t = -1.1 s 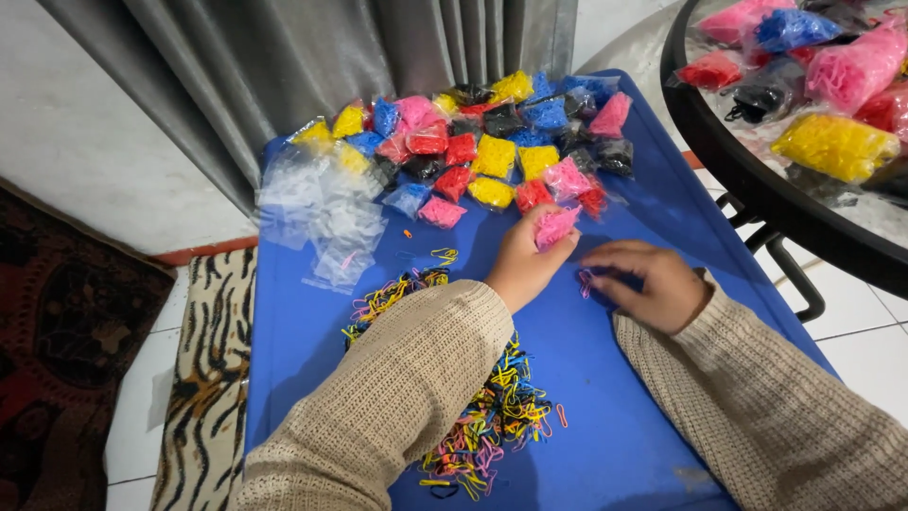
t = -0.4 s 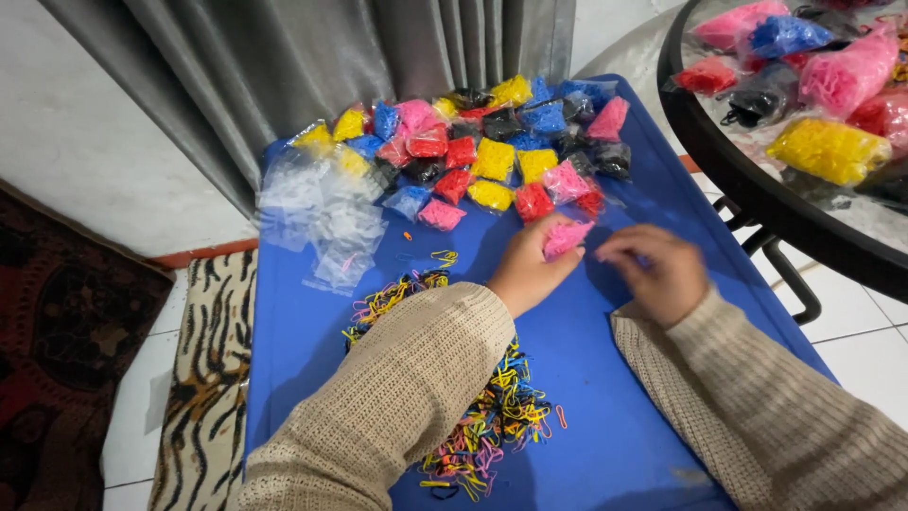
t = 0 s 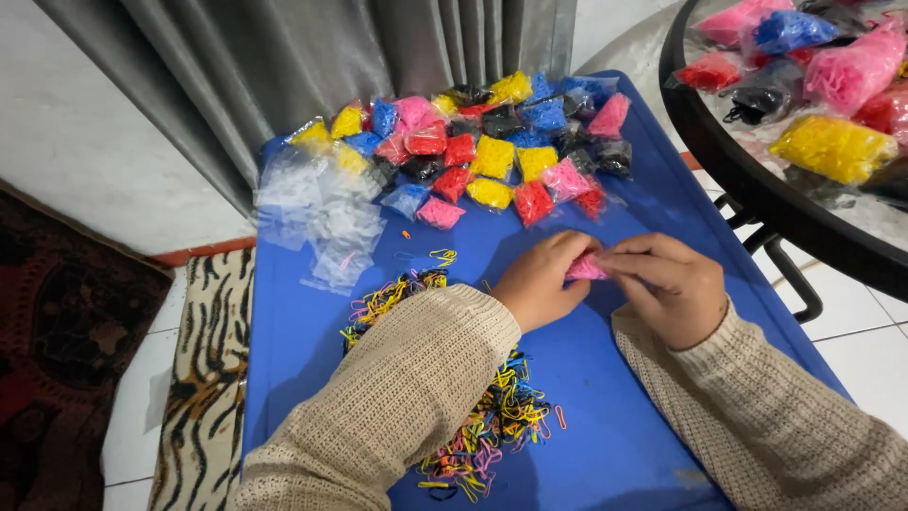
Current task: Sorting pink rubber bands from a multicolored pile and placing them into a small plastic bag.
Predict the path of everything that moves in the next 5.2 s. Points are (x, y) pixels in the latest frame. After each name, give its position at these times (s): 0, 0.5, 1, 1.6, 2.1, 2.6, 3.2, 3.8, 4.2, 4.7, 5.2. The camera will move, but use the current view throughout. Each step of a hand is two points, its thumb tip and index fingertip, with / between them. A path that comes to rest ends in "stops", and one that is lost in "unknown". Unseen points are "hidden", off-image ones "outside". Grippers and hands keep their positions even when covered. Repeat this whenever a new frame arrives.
small plastic bag of pink rubber bands: (586, 267) (587, 259) (578, 265) (579, 261) (572, 236) (573, 240) (572, 240) (599, 300) stops
left hand: (586, 277)/(601, 249) (593, 275)/(597, 241) (592, 284)/(602, 244) (600, 280)/(599, 244) (588, 253)/(578, 224) (587, 257)/(578, 229) (587, 255)/(578, 228) (607, 319)/(612, 298) (604, 315)/(610, 302) (600, 323)/(609, 303) (603, 327)/(606, 307)
right hand: (608, 267)/(599, 265) (627, 258)/(608, 246) (584, 271)/(588, 267) (601, 262)/(597, 254) (650, 309)/(628, 305) (657, 304)/(653, 297) (658, 303)/(651, 300) (634, 323)/(617, 313) (622, 318)/(619, 311) (634, 315)/(639, 310) (635, 310)/(629, 312)

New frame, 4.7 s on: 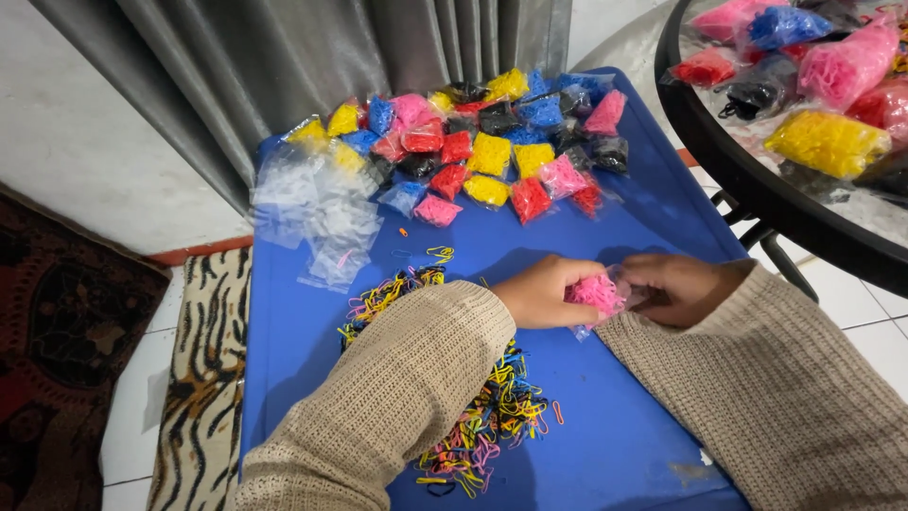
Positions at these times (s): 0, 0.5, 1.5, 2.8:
small plastic bag of pink rubber bands: (596, 294) (593, 296) (592, 303) (585, 264)
left hand: (600, 317)/(608, 297) (602, 321)/(606, 301) (592, 327)/(610, 296) (599, 281)/(595, 264)
right hand: (633, 310)/(638, 305) (634, 304)/(628, 307) (623, 326)/(626, 333) (632, 234)/(639, 238)

